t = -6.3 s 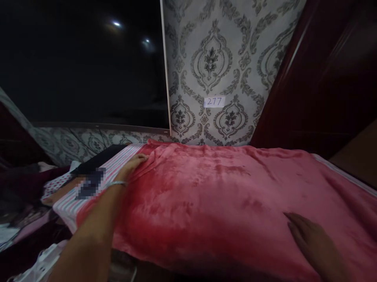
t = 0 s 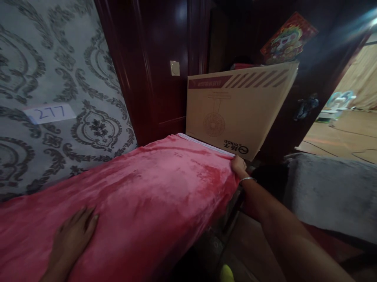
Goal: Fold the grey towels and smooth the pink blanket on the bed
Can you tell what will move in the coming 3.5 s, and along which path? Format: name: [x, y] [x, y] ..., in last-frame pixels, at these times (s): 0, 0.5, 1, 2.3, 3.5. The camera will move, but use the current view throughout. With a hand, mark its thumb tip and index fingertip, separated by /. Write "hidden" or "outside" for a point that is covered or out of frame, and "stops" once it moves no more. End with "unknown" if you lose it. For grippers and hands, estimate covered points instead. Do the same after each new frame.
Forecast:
left hand: [94, 218]/[95, 210] [95, 218]/[99, 217] stops
right hand: [233, 162]/[232, 160] [236, 157]/[235, 155] [197, 179]/[192, 178] [233, 160]/[233, 158] [231, 162]/[231, 162]

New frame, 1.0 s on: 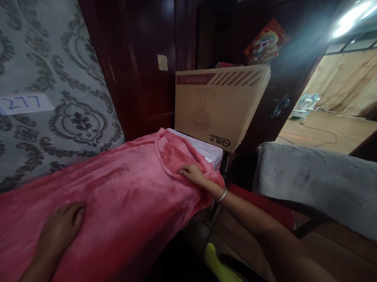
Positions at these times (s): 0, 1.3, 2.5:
pink fleece blanket: [88, 213] [93, 206] [91, 211]
right hand: [183, 170]/[179, 169] [216, 152]/[217, 151] [215, 154]/[215, 154]

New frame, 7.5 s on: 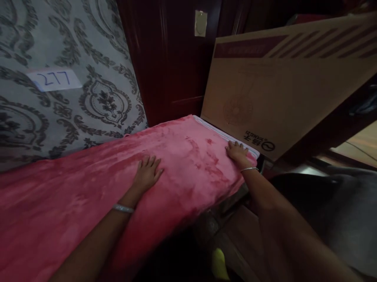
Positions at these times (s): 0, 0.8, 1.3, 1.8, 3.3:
pink fleece blanket: [112, 192] [89, 222] [85, 239] [100, 239] [95, 248]
left hand: [161, 170]/[159, 160] [138, 261]/[144, 230] outside/[104, 280] outside/[123, 266] outside
right hand: [224, 147]/[226, 143] [217, 170]/[218, 161] [218, 172]/[218, 165] [181, 242]/[182, 226] [178, 249]/[183, 246]

